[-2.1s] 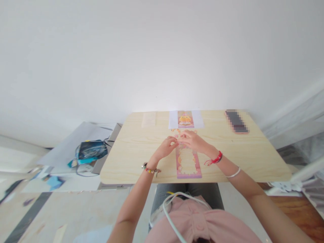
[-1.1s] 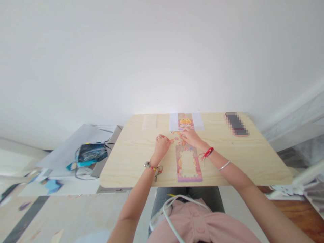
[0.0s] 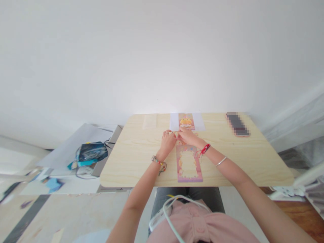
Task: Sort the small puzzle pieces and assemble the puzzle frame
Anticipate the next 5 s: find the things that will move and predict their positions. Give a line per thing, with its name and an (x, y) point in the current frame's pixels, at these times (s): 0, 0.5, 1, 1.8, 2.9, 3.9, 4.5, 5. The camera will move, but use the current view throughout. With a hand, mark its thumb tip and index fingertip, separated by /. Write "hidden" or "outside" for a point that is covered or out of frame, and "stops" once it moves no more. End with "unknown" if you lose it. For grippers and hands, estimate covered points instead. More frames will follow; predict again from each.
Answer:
small pink puzzle piece: (177, 135) (179, 136) (187, 148) (187, 149) (185, 148) (185, 148) hidden hidden
left hand: (175, 138)/(176, 139) (178, 139)/(177, 138) (186, 153)/(186, 152) (185, 152)/(185, 152) (176, 147)/(177, 145) (184, 140)/(185, 140) (184, 136)/(188, 136) (185, 139)/(189, 139)
right hand: (178, 138)/(179, 139) (180, 138)/(180, 138) (188, 153)/(189, 152) (188, 153)/(188, 154) (187, 141)/(189, 142) (189, 139)/(189, 141) (188, 141)/(189, 141) (192, 141)/(191, 140)

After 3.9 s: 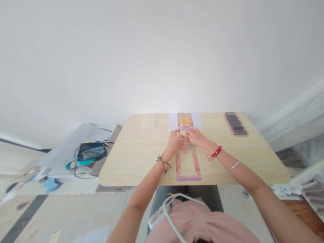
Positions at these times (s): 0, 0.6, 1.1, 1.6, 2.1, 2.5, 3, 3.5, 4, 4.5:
small mauve puzzle piece: (185, 137) (186, 137) (187, 137) (187, 137) (182, 147) stops
left hand: (183, 140)/(184, 139) (183, 136)/(187, 136) (184, 138)/(187, 139) (185, 139)/(186, 139) (178, 152)/(180, 151) (178, 152)/(179, 151) (178, 151)/(180, 153) (176, 151)/(179, 152) (177, 151)/(180, 151) (176, 148)/(178, 145)
right hand: (187, 139)/(187, 140) (187, 141)/(187, 140) (190, 141)/(189, 139) (190, 141)/(189, 140) (183, 152)/(184, 153) (183, 152)/(185, 154) (183, 153)/(185, 156) (184, 153)/(184, 156) (183, 154)/(184, 156) (192, 144)/(190, 146)

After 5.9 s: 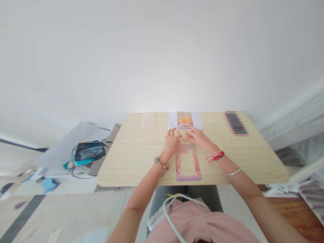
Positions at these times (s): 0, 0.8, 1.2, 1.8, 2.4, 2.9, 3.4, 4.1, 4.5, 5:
small grey-pink puzzle piece: hidden hidden hidden (181, 137) (183, 138) (186, 140) (187, 142) (189, 148) stops
left hand: (178, 141)/(182, 137) (181, 140)/(182, 139) (176, 138)/(177, 134) (177, 140)/(178, 140) (181, 140)/(183, 141) (184, 143)/(183, 141) (185, 146)/(185, 144) (186, 152)/(187, 152) (185, 156)/(188, 153) (185, 155)/(187, 153)
right hand: (189, 138)/(189, 138) (185, 141)/(186, 142) (185, 141)/(184, 140) (182, 143)/(183, 140) (184, 138)/(185, 140) (188, 141)/(187, 144) (190, 145)/(188, 144) (192, 152)/(191, 152) (193, 153)/(193, 155) (193, 155)/(192, 156)

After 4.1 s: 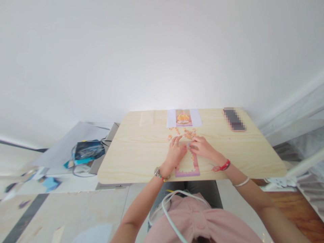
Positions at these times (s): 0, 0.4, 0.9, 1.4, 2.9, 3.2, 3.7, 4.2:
small pink patterned puzzle piece: hidden hidden hidden hidden (197, 130) (195, 130) (192, 144) (189, 147)
left hand: (185, 149)/(185, 149) (184, 153)/(187, 150) (184, 152)/(186, 150) (184, 151)/(185, 149) (166, 146)/(166, 139) (166, 147)/(166, 140) (174, 152)/(175, 145) (180, 159)/(184, 151)
right hand: (190, 149)/(190, 149) (191, 150)/(192, 152) (191, 152)/(191, 153) (193, 152)/(192, 153) (198, 131)/(196, 131) (196, 131)/(195, 132) (193, 146)/(193, 146) (190, 151)/(191, 152)

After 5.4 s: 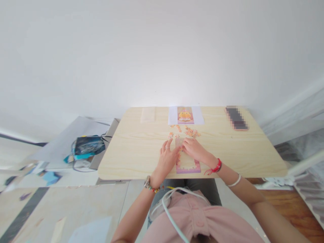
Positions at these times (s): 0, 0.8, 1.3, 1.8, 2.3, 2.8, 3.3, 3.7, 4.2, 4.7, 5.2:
left hand: (177, 154)/(180, 148) (177, 154)/(181, 148) (176, 150)/(177, 140) (176, 150)/(177, 141) (170, 145)/(169, 136) (166, 139)/(166, 134) (167, 133)/(170, 130) (168, 137)/(169, 134) (167, 138)/(168, 136) (167, 138)/(168, 135) (166, 140)/(166, 137)
right hand: (183, 148)/(185, 149) (189, 150)/(186, 149) (198, 150)/(194, 143) (196, 149)/(194, 143) (202, 138)/(199, 134) (184, 130)/(184, 132) (178, 130)/(179, 132) (179, 130)/(178, 131) (175, 130)/(174, 132) (177, 128)/(174, 128) (174, 129)/(173, 129)

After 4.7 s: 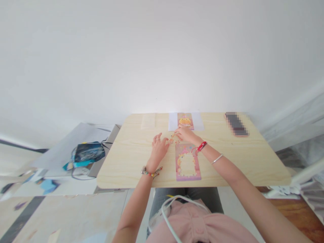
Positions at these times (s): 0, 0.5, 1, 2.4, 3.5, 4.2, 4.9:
small pink-orange puzzle piece: hidden hidden (198, 134) (201, 146) (201, 147) (191, 152) (191, 153)
left hand: (168, 144)/(168, 141) (167, 146)/(167, 143) (169, 147)/(170, 143) (175, 150)/(176, 145) (197, 147)/(198, 146) (189, 157)/(190, 155) (188, 154)/(188, 153)
right hand: (178, 134)/(175, 134) (175, 135)/(174, 135) (198, 136)/(197, 136) (202, 147)/(202, 146) (201, 149)/(201, 150) (193, 156)/(194, 157) (192, 155)/(192, 157)

